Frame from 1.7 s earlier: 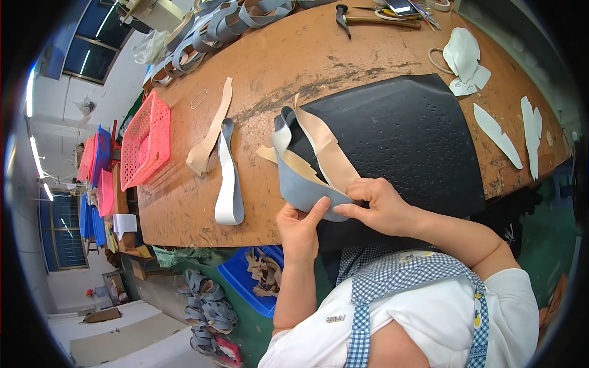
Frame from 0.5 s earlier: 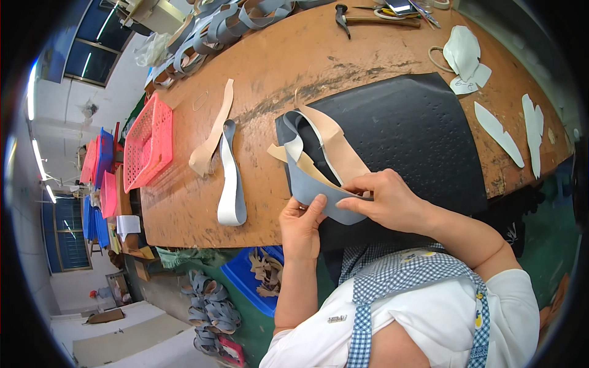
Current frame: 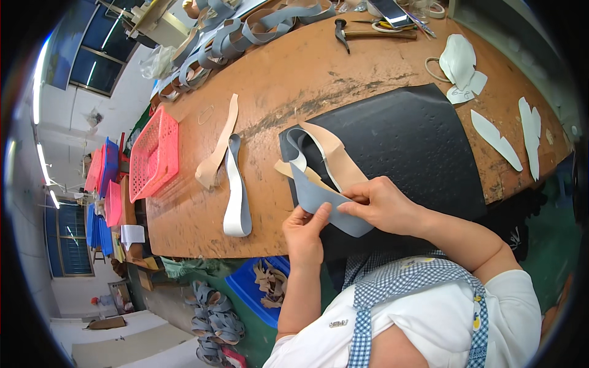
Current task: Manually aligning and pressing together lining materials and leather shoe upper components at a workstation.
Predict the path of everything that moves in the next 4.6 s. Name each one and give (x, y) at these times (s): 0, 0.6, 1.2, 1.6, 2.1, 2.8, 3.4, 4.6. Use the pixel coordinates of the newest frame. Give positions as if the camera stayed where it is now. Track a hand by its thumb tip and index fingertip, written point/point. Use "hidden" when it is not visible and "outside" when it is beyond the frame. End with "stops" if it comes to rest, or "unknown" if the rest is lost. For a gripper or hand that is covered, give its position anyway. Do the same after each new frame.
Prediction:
blue-grey leather shoe upper with tan lining: (319, 196) (324, 192) (320, 188) (322, 187) (319, 191) (317, 196) (322, 195) (295, 138)
left hand: (327, 204)/(324, 198) (318, 198)/(317, 196) (314, 194)/(313, 190) (317, 198)/(321, 190) (327, 209)/(322, 196) (315, 206)/(316, 197) (315, 200)/(317, 199) (351, 175)/(352, 163)
right hand: (345, 205)/(347, 206) (344, 207)/(341, 203) (340, 202)/(337, 202) (339, 203)/(332, 188) (337, 209)/(330, 199) (339, 211)/(340, 190) (337, 212)/(340, 204) (398, 172)/(395, 166)

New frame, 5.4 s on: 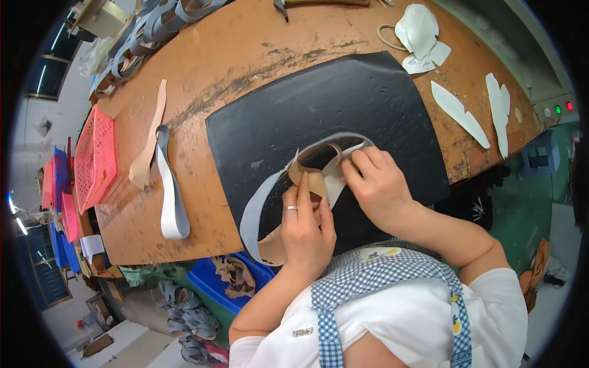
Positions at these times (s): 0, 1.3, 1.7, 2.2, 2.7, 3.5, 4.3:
blue-grey leather shoe upper with tan lining: (299, 173) (289, 178) (302, 182) (300, 175) (326, 182) (313, 159) (315, 159)
left hand: (321, 201)/(307, 176) (327, 223)/(322, 192) (329, 222)/(323, 190) (332, 215)/(327, 180) (330, 214)/(333, 188) (339, 187)/(351, 156) (356, 191)/(359, 156)
right hand: (355, 181)/(344, 167) (336, 182)/(337, 173) (351, 166)/(353, 162) (348, 166)/(353, 161) (371, 159)/(370, 154) (374, 160)/(379, 157) (377, 149)/(384, 148)

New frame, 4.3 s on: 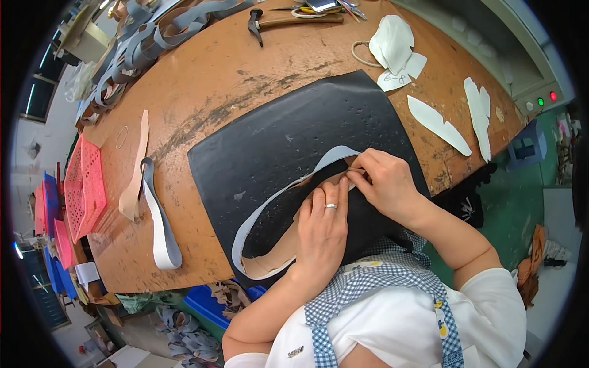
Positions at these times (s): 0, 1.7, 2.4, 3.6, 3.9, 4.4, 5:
blue-grey leather shoe upper with tan lining: (294, 187) (288, 152) (300, 232) (287, 198) (275, 131) (281, 161) (276, 156)
left hand: (337, 214)/(337, 180) (363, 205)/(347, 167) (242, 232)/(216, 220) (252, 198)/(248, 196) (286, 205)/(273, 165) (237, 213)/(227, 198) (229, 227)/(232, 198)
right hand: (355, 172)/(361, 170) (355, 147)/(364, 142) (242, 196)/(241, 189) (282, 175)/(287, 174) (302, 106)/(290, 97) (310, 218)/(297, 216) (253, 231)/(252, 225)

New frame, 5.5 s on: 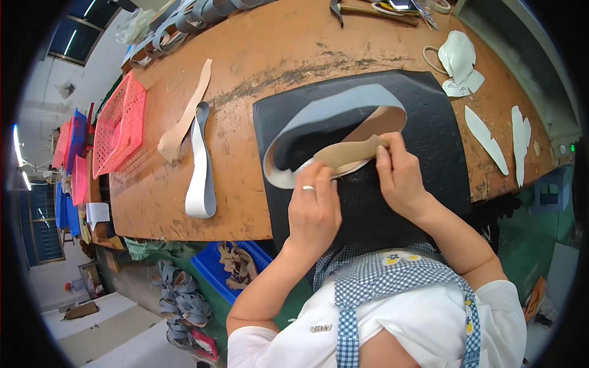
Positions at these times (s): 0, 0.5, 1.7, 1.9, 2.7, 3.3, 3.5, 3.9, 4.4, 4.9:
blue-grey leather shoe upper with tan lining: (339, 149) (347, 136) (343, 138) (351, 139) (352, 142) (350, 144) (345, 137) (344, 168) (339, 167) (335, 172)
left hand: (331, 187)/(332, 169) (324, 171)/(327, 163) (334, 170)/(328, 172) (352, 183)/(343, 190) (342, 185)/(333, 196) (338, 184)/(330, 197) (341, 189)/(331, 200) (330, 213)/(325, 219) (329, 214)/(322, 222) (323, 216)/(320, 221)
right hand: (381, 149)/(381, 143) (413, 190)/(395, 188) (362, 192)/(357, 155) (379, 203)/(376, 165) (371, 211)/(364, 172) (366, 221)/(354, 181) (360, 223)/(353, 187) (356, 223)/(349, 188) (349, 228)/(343, 192) (349, 235)/(342, 194)

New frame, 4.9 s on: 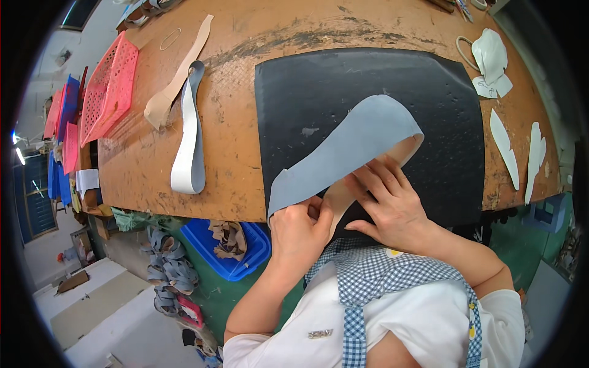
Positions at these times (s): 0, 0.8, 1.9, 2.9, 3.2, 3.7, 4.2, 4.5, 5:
blue-grey leather shoe upper with tan lining: (345, 155) (353, 148) (357, 156) (349, 149) (367, 171) (375, 166) (378, 163) (378, 163) (375, 168)
left hand: (326, 203)/(321, 208) (332, 203)/(324, 203) (321, 206)/(316, 212) (320, 209)/(311, 222) (307, 223)/(305, 219) (329, 226)/(334, 211) (328, 228)/(336, 213) (329, 222)/(335, 211) (329, 212)/(325, 199)
right hand: (352, 227)/(350, 181) (356, 223)/(356, 181) (350, 236)/(343, 193) (339, 247)/(326, 206) (345, 246)/(319, 207) (360, 219)/(355, 201) stops

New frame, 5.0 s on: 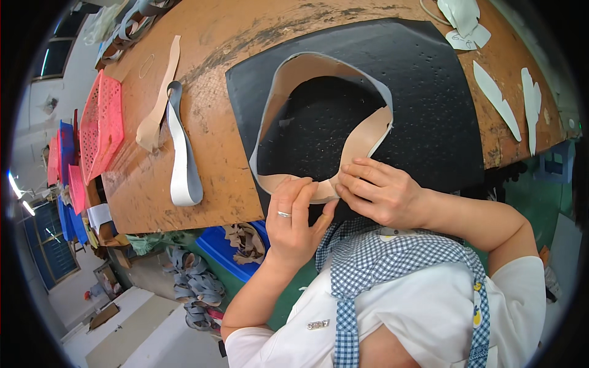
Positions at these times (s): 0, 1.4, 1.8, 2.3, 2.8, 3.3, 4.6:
blue-grey leather shoe upper with tan lining: (359, 145) (357, 144) (364, 130) (340, 195) (348, 190) (345, 199) (335, 147)
left hand: (323, 199)/(313, 186) (324, 220)/(336, 199) (319, 197)/(322, 187) (323, 194)/(330, 190) (333, 193)/(339, 184) (334, 200)/(336, 190) (326, 149)/(323, 146)
right hand: (358, 201)/(345, 187) (357, 196)/(346, 184) (355, 190)/(344, 178) (354, 196)/(353, 187) (361, 189)/(358, 179) (366, 201)/(365, 195) (348, 129)/(353, 136)

